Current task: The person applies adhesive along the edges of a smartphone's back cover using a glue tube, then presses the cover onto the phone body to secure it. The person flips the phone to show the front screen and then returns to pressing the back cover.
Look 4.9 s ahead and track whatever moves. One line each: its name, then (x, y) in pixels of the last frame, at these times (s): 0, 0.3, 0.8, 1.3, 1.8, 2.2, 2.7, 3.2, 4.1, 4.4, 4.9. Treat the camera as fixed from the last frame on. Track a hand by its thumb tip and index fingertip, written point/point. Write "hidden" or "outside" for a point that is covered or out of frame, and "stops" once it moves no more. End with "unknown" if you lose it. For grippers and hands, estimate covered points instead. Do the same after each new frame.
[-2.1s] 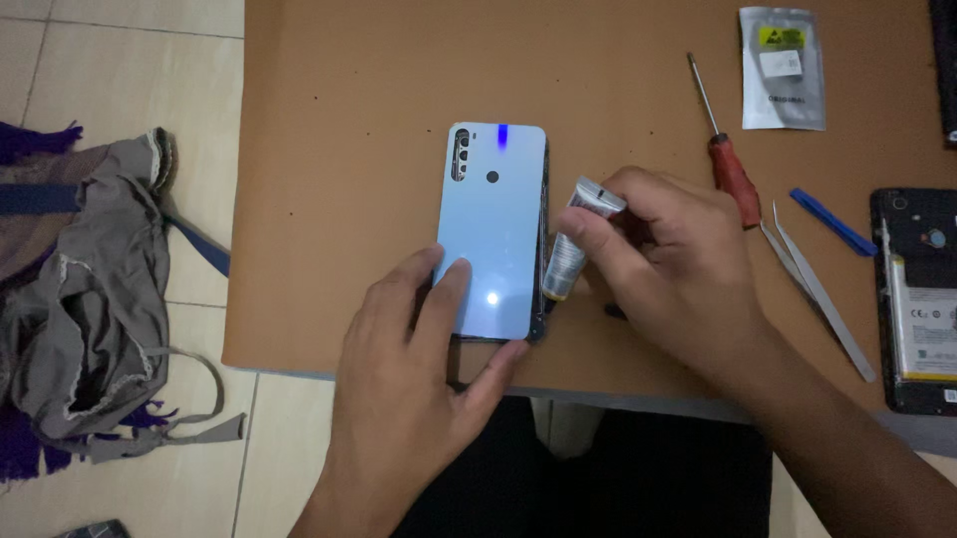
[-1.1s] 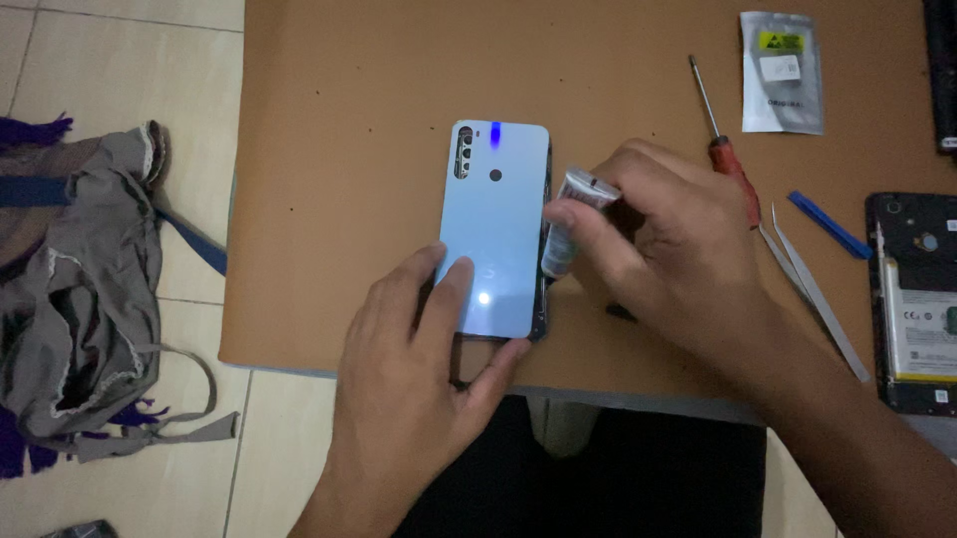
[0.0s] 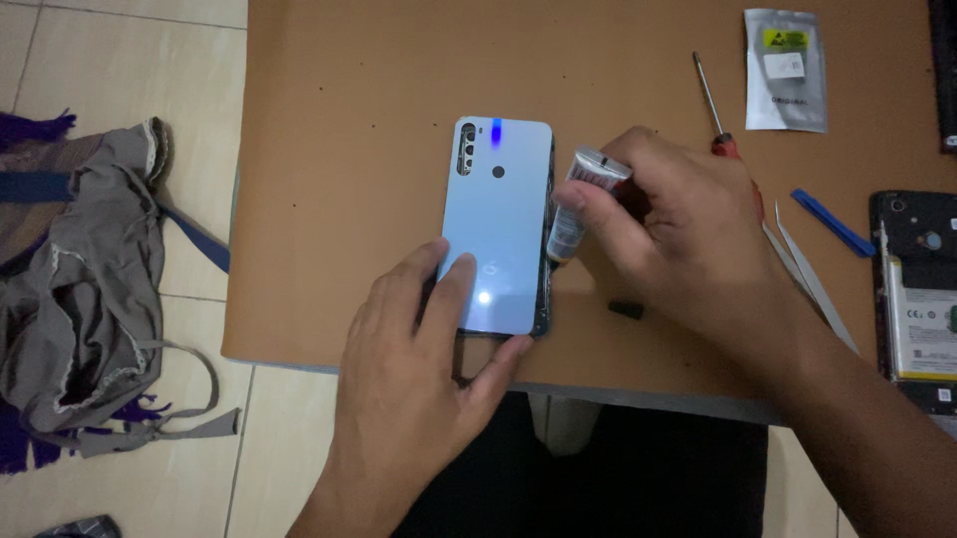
silver glue tube: (577, 206) (590, 195) (583, 198) (579, 199) (573, 198) (571, 194) (624, 245) (586, 264) (528, 263) (520, 264) (520, 267)
left hand: (519, 347)/(464, 262) (517, 346)/(463, 263) (520, 348)/(466, 262) (521, 350)/(464, 263) (518, 351)/(463, 265) (519, 350)/(462, 266) (485, 345)/(466, 267) (474, 317)/(463, 280) (499, 293)/(501, 282) (510, 290)/(510, 282) (514, 282)/(512, 283)
right hand: (567, 199)/(591, 193) (586, 183)/(604, 184) (577, 183)/(598, 197) (571, 182)/(591, 189) (562, 179)/(591, 188) (564, 176)/(595, 189) (637, 218)/(641, 238) (595, 253)/(603, 262) (522, 256)/(532, 272) (516, 262)/(533, 276) (516, 262)/(530, 273)

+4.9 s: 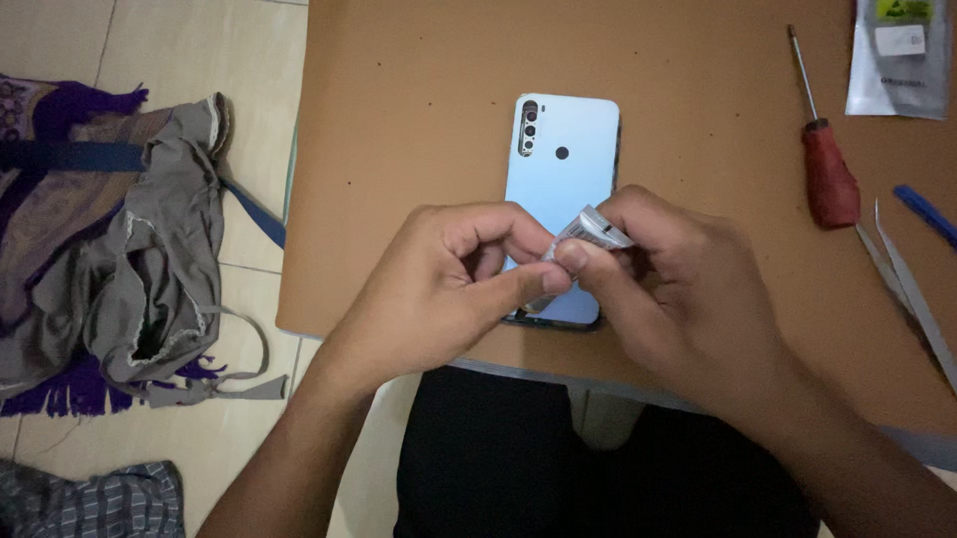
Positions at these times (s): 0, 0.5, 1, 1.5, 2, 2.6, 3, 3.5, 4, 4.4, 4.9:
silver glue tube: (570, 257) (570, 258) (575, 260) (578, 260) (581, 261) (593, 263) (598, 266) (603, 265) (610, 267) (616, 269) (623, 268)
left hand: (562, 273)/(560, 274) (567, 273)/(560, 275) (572, 275)/(556, 281) (576, 276)/(559, 282) (576, 277)/(560, 283) (590, 280)/(573, 288) (595, 282)/(578, 291) (600, 282)/(582, 291) (607, 285)/(591, 290) (617, 285)/(599, 294) (622, 287)/(600, 294)
right hand: (566, 252)/(581, 263) (573, 251)/(589, 260) (578, 254)/(590, 265) (579, 254)/(598, 264) (588, 254)/(595, 265) (596, 257)/(609, 261) (597, 262)/(614, 267) (606, 262)/(618, 268) (609, 262)/(625, 273) (618, 265)/(632, 273) (626, 265)/(642, 267)

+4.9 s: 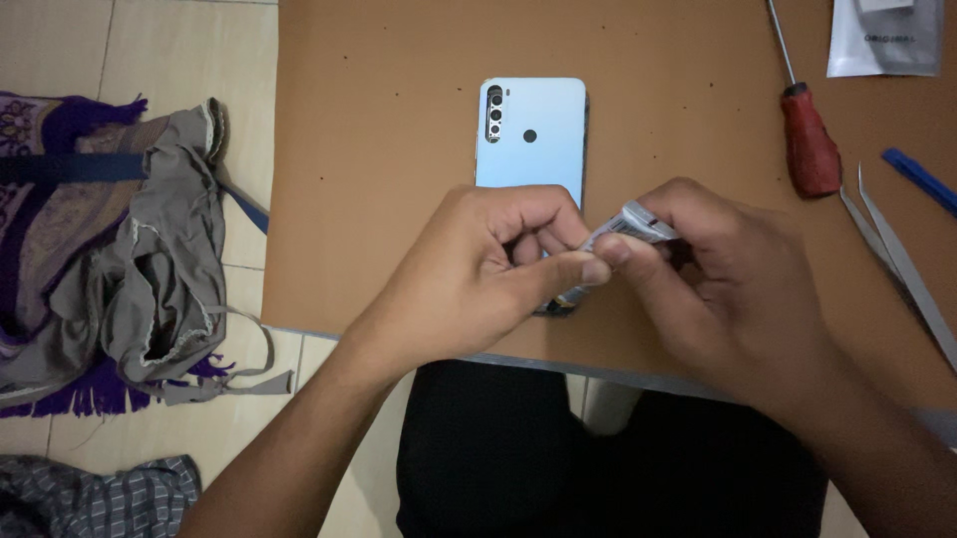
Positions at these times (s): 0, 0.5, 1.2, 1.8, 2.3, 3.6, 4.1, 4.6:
silver glue tube: (606, 250) (613, 249) (627, 242) (634, 154) (590, 59) (604, 40) (529, 109) (512, 177)
light blue phone back cover: (529, 191) (529, 191) (529, 191) (529, 191) (509, 182) (522, 179) (540, 184) (540, 184)
left hand: (603, 269)/(583, 277) (612, 267)/(590, 276) (629, 261)/(609, 265) (412, 211)/(433, 191) (467, 256)/(460, 192) (447, 231)/(468, 181) (470, 161)/(480, 119) (492, 216)/(500, 207)
right hand: (608, 247)/(626, 248) (620, 246)/(628, 244) (634, 241)/(646, 235) (650, 132)/(639, 149) (602, 23)/(590, 45) (620, 1)/(603, 17) (528, 94)/(532, 100) (495, 168)/(502, 168)

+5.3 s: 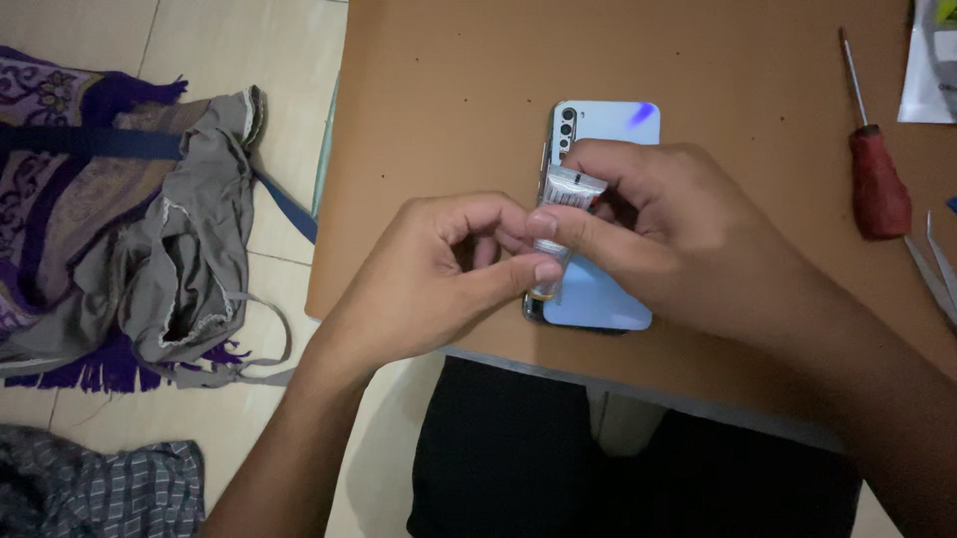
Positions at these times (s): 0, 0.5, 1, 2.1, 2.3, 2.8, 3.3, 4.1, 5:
silver glue tube: (558, 233) (557, 235) (553, 236) (558, 223) (558, 221) (560, 218) (563, 210) (565, 199) (568, 184)
left hand: (554, 270)/(547, 261) (555, 268)/(546, 255) (551, 263)/(543, 257) (558, 247)/(546, 244) (559, 245)/(546, 241) (561, 240)/(548, 236) (564, 231)/(554, 229) (568, 215)/(557, 217) (568, 200)/(561, 199)
right hand: (546, 227)/(529, 209) (544, 226)/(536, 218) (535, 232)/(546, 230) (540, 214)/(562, 212) (540, 210)/(565, 210) (541, 205)/(568, 209) (545, 199)/(568, 195) (554, 185)/(573, 180) (556, 167)/(577, 167)

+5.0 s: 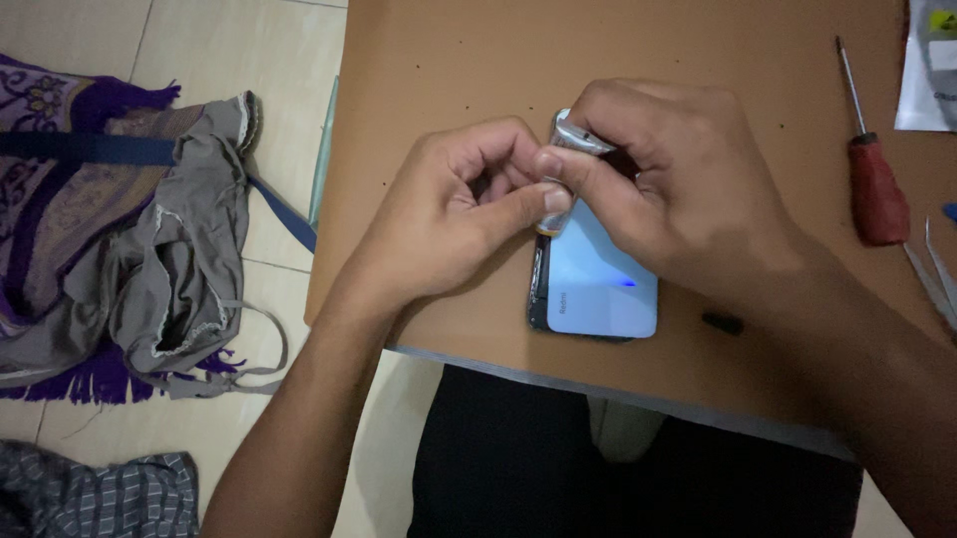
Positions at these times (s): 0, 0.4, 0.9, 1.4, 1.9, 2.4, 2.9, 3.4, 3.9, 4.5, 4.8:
silver glue tube: (564, 179) (566, 173) (568, 164) (569, 156) (570, 145) (571, 142) (574, 132) (574, 127) (573, 119) (578, 106) (578, 102)
left hand: (563, 195)/(556, 194) (567, 191)/(557, 189) (568, 181)/(556, 182) (569, 171)/(558, 172) (571, 162)/(562, 167) (569, 159)/(561, 161) (577, 150)/(565, 151) (575, 146)/(559, 148) (575, 138)/(559, 142) (580, 127)/(561, 128) (573, 121)/(560, 125)
right hand: (552, 161)/(573, 162) (554, 152)/(569, 151) (557, 144)/(575, 137) (553, 133)/(573, 128) (558, 123)/(581, 120) (558, 119)/(583, 120) (557, 105)/(589, 109) (549, 94)/(583, 99) (559, 89)/(586, 95) (554, 77)/(584, 80) (569, 71)/(595, 79)

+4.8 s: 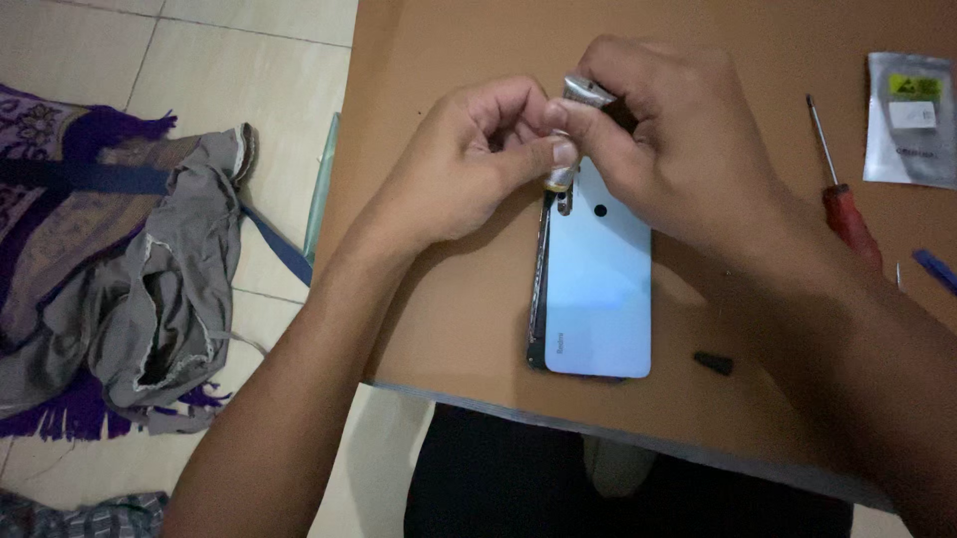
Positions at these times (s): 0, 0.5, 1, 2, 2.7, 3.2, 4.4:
silver glue tube: (571, 134) (571, 125) (576, 109) (585, 95) (677, 42) (733, 32) (639, 67)
light blue phone back cover: (600, 266) (600, 266) (600, 266) (600, 266) (600, 266) (581, 268) (598, 287)
left hand: (566, 151)/(555, 155) (569, 138)/(555, 141) (575, 122)/(556, 126) (577, 111)/(565, 114) (564, 92)/(555, 61) (633, 249)/(595, 157) (600, 94)/(606, 100)
right hand: (564, 108)/(586, 116) (556, 96)/(586, 98) (573, 84)/(608, 87) (581, 73)/(612, 80) (681, 7)/(688, 31) outside/(745, 25) (633, 48)/(646, 69)

